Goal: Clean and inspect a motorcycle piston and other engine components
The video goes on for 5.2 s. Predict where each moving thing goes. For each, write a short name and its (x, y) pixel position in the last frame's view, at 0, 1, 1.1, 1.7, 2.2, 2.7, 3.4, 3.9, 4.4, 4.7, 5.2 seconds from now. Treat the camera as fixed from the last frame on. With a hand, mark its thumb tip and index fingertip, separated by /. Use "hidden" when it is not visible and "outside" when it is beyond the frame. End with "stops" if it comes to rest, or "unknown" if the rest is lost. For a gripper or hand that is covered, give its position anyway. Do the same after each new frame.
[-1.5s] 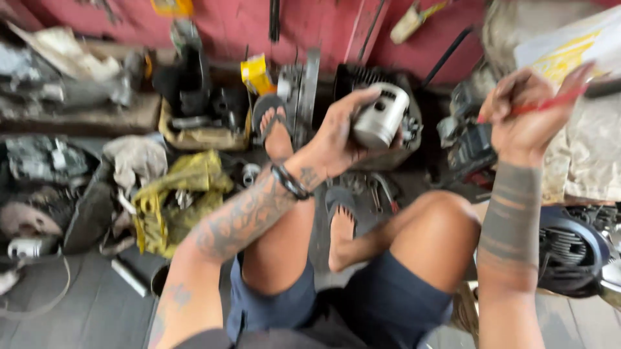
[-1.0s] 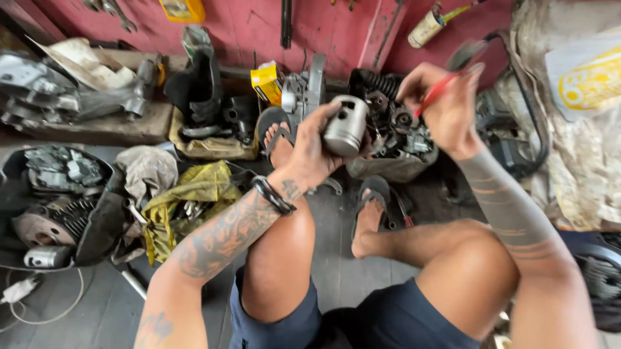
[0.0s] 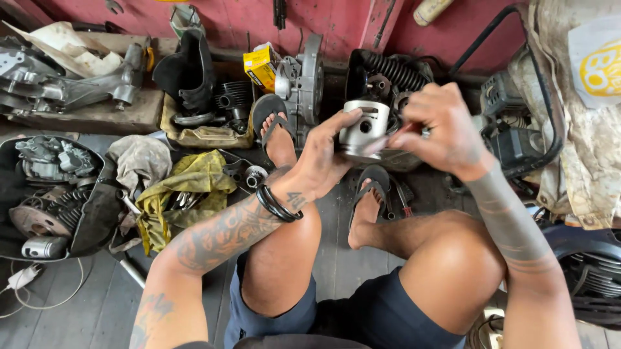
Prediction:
silver piston: (364, 130) (345, 133) (346, 132) (345, 134) (348, 133) (346, 131) (352, 130) (351, 126) (345, 126) (343, 124) (347, 128)
red-handled brush: (400, 135) (383, 132) (382, 121) (380, 137) (388, 112) (380, 135) (400, 105) (381, 134) (385, 128) (384, 122) (386, 117)
left hand: (361, 110)/(368, 102) (339, 106)/(350, 116) (339, 104)/(351, 115) (334, 108)/(347, 118) (338, 107)/(351, 116) (336, 104)/(352, 114) (337, 106)/(360, 109) (339, 100)/(359, 117) (330, 95)/(348, 109) (328, 102)/(349, 104) (332, 97)/(351, 114)
right hand: (388, 138)/(416, 132) (372, 129)/(410, 129) (372, 125)/(407, 126) (363, 139)/(400, 136) (377, 121)/(413, 123) (368, 136)/(403, 135) (383, 114)/(412, 119) (367, 138)/(402, 131) (370, 133)/(406, 127) (374, 126)/(405, 124) (368, 127)/(403, 124)

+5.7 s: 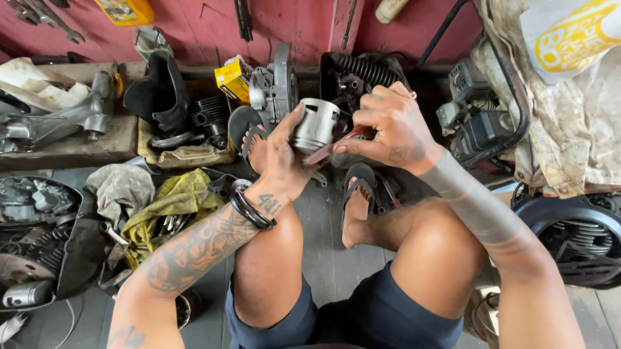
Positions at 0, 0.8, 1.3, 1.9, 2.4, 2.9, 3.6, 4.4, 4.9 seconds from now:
red-handled brush: (349, 138) (367, 105) (353, 128) (344, 142) (361, 114) (352, 132) (358, 111) (350, 137) (366, 107)
left hand: (300, 101)/(313, 112) (300, 102)/(317, 117) (297, 109)/(316, 117) (294, 112)/(316, 125) (292, 102)/(326, 123) (291, 103)/(321, 120) (290, 97)/(316, 115) (290, 102)/(313, 117) (293, 99)/(318, 117)
right hand: (333, 139)/(369, 130) (343, 121)/(379, 115) (334, 133)/(372, 124) (332, 144)/(365, 135) (345, 124)/(378, 123) (334, 141)/(369, 132) (342, 122)/(376, 121) (334, 143)/(368, 134) (347, 119)/(384, 121)

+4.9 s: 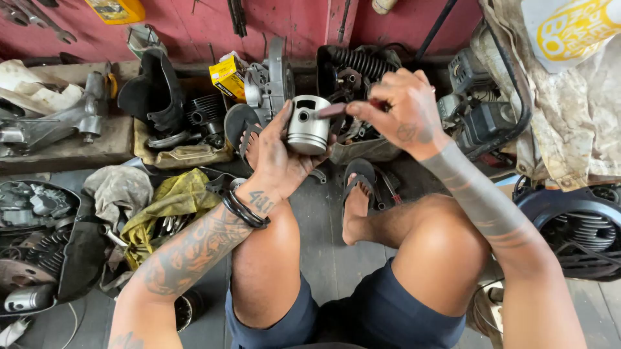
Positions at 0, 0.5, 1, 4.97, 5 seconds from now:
silver piston: (309, 124) (310, 122) (308, 125) (296, 143) (297, 142)
red-handled brush: (359, 106) (341, 135) (353, 111) hidden hidden
left hand: (285, 99)/(312, 117) (289, 103)/(309, 116) (293, 101)/(309, 116) (279, 125)/(306, 128) (279, 124)/(306, 127)
right hand: (340, 118)/(378, 120) (326, 141)/(363, 130) (337, 122)/(372, 118) unknown

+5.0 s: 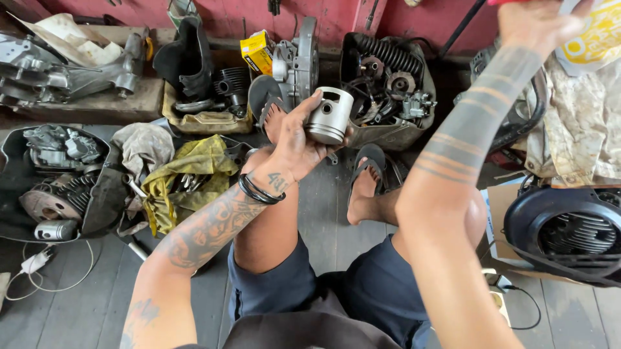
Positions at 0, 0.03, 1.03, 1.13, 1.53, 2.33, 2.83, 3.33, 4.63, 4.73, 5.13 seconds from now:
silver piston: (329, 115) (329, 115) (326, 109) (323, 111) (317, 116) (336, 97) (371, 94) (367, 90) (361, 84) (365, 84) (368, 87)
red-handled brush: hidden hidden hidden hidden hidden (381, 86) (407, 98) (407, 72) (381, 105) (393, 95) (403, 80)
left hand: (317, 96)/(339, 104) (317, 95)/(340, 103) (313, 86)/(331, 101) (308, 85)/(327, 99) (299, 92)/(319, 107) (322, 70)/(335, 83) (378, 56)/(383, 76) (370, 59)/(383, 78) (359, 64)/(367, 77) (361, 64)/(368, 74) (364, 65)/(374, 81)

